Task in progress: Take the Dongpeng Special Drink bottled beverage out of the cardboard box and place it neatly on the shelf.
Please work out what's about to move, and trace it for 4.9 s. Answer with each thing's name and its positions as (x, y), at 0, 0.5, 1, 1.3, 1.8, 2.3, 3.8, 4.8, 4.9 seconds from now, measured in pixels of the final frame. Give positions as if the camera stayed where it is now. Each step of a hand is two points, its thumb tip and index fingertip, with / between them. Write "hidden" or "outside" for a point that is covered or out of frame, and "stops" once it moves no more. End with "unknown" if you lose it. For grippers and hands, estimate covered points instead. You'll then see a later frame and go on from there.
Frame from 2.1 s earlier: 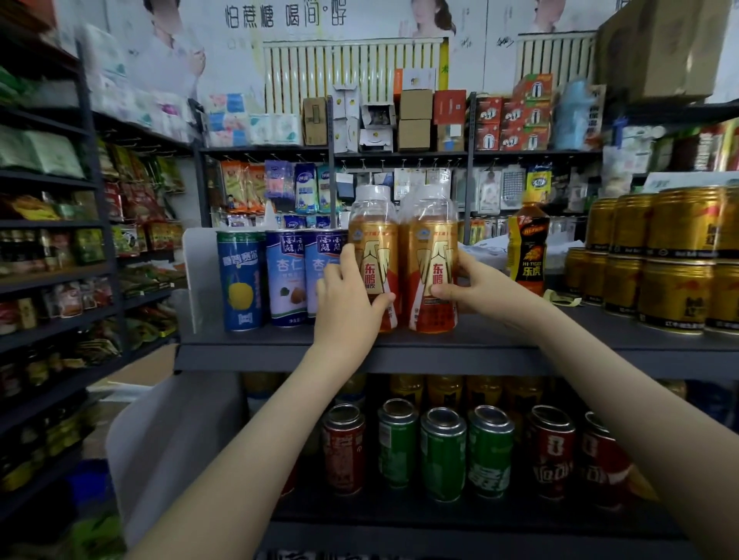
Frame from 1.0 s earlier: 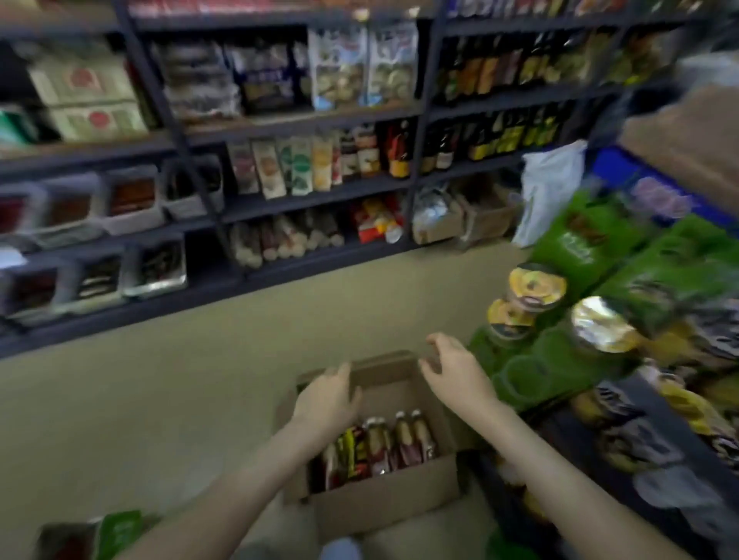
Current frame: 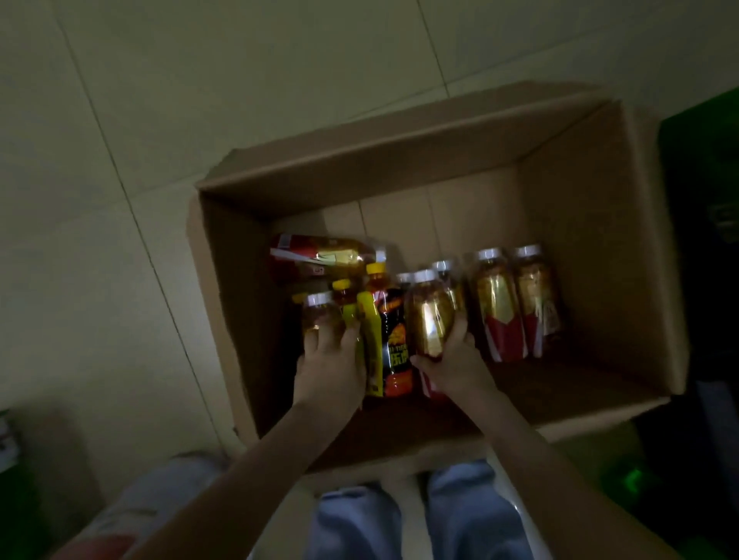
gold and red Dongpeng drink bottle: (431, 329) (409, 322) (146, 360) (124, 416) hidden hidden hidden hidden hidden
gold and red Dongpeng drink bottle: (323, 331) (323, 331) (338, 353) (343, 342) (402, 442) hidden hidden hidden hidden
left hand: (361, 355)/(355, 310) (430, 321)/(412, 293) (158, 365)/(173, 319) (156, 406)/(129, 382) unknown
right hand: (412, 358)/(456, 307) (400, 350)/(410, 292) (331, 365)/(356, 336) (309, 379)/(347, 339) outside/(442, 324) unknown

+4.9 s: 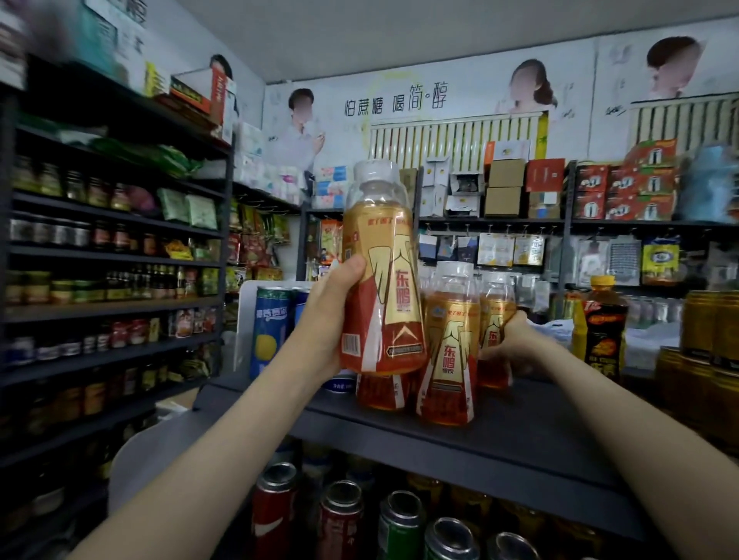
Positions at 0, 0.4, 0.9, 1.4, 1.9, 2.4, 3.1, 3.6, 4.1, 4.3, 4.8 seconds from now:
gold and red Dongpeng drink bottle: (382, 271) (383, 284) (379, 274) (389, 278) (402, 288) (505, 304) (575, 352) (542, 352) (500, 336) (494, 334) (491, 333)
left hand: (377, 265)/(393, 268) (373, 275)/(394, 287) (376, 272)/(396, 270) (386, 271)/(407, 270) (397, 280)/(425, 284) (529, 311)/(501, 272) (606, 376)/(539, 284) (485, 352)/(475, 291) (459, 386)/(462, 307) stops
right hand: (479, 354)/(512, 319) (487, 347)/(521, 293) (477, 364)/(483, 281) (494, 347)/(485, 279) (500, 321)/(522, 257) (482, 274)/(481, 257) (551, 356)/(563, 310) (528, 356)/(538, 325) (486, 345)/(515, 301) (488, 375)/(496, 291) (492, 370)/(485, 293)

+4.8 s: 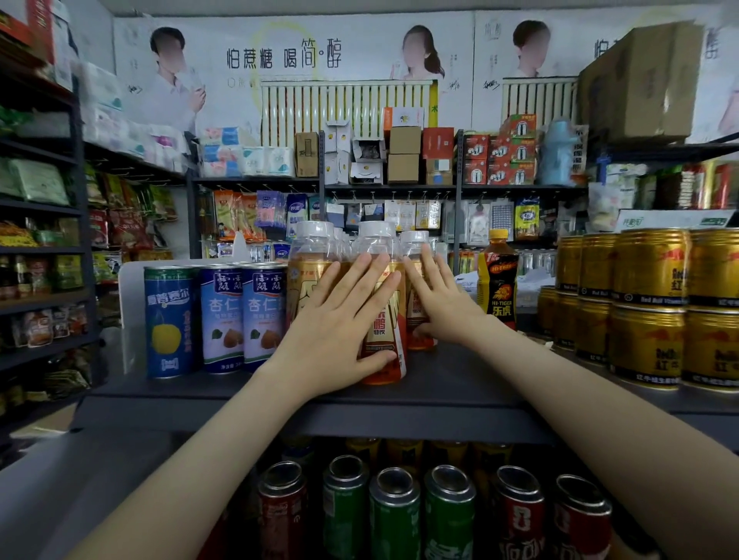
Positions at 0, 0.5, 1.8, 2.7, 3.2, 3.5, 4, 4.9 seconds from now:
left hand: (391, 346)/(389, 270) (383, 350)/(385, 305) unknown
right hand: (418, 326)/(408, 253) (458, 325)/(460, 294) unknown

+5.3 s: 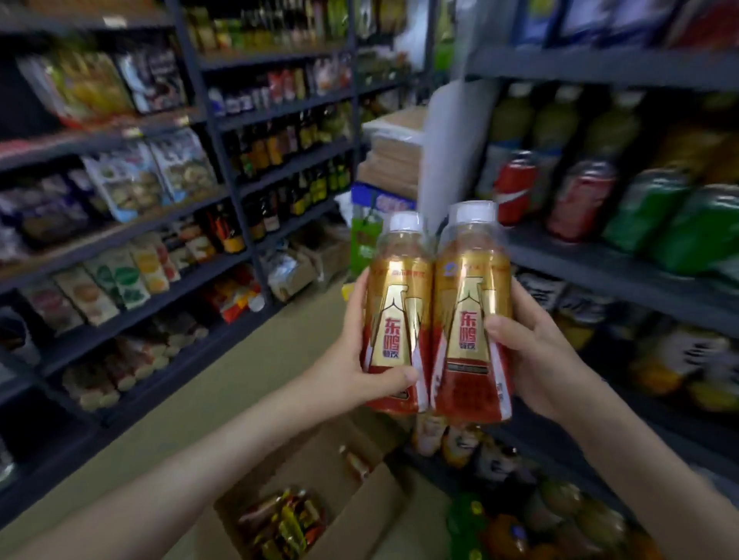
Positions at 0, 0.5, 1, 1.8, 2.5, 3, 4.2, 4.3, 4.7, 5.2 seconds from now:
gold and red Dongpeng drink bottle: (397, 315) outside outside outside outside outside outside outside outside hidden
gold and red Dongpeng drink bottle: (472, 315) hidden hidden outside outside outside hidden hidden hidden hidden
left hand: (418, 373)/(370, 265) outside outside outside outside outside outside outside outside (395, 375)/(385, 354)
right hand: (474, 330)/(465, 268) outside unknown

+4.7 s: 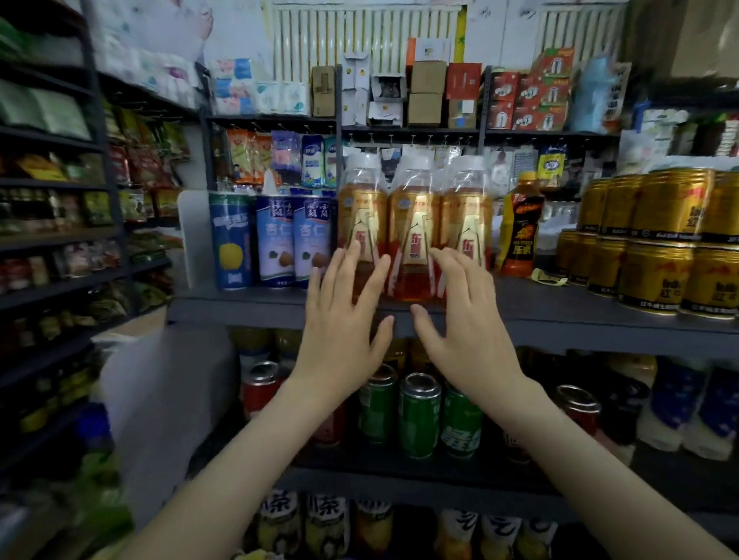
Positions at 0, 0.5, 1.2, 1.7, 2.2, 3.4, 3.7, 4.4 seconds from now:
left hand: (391, 314)/(380, 256) outside outside outside outside outside outside outside
right hand: (415, 304)/(434, 249) outside outside outside outside outside outside outside

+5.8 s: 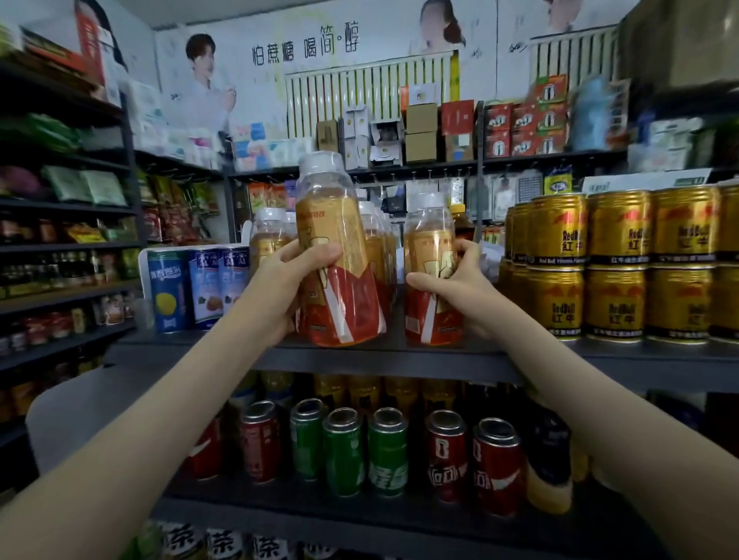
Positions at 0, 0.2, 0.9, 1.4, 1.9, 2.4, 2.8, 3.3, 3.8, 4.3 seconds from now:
gold and red Dongpeng drink bottle: (433, 271) (429, 269) (424, 268) (420, 268) (419, 267) (415, 267) (414, 267) (412, 268) (419, 268) (412, 264)
gold and red Dongpeng drink bottle: (337, 254) (333, 257) (325, 281) (321, 280) (327, 277) (328, 278) (328, 276) (330, 276) (310, 275) (294, 273)
left hand: (341, 250)/(344, 243) (338, 255)/(335, 247) (337, 285)/(330, 268) (327, 281)/(326, 267) (340, 274)/(322, 268) (343, 279)/(334, 261) (342, 279)/(334, 262) (345, 278)/(335, 259) (324, 275)/(319, 261) (302, 272)/(301, 259)
right hand: (409, 277)/(447, 242) (406, 277)/(438, 240) (417, 281)/(442, 241) (418, 284)/(441, 239) (415, 280)/(437, 239) (408, 279)/(432, 243) (412, 297)/(414, 268) (402, 290)/(407, 271) (410, 294)/(426, 262) (407, 286)/(421, 274)

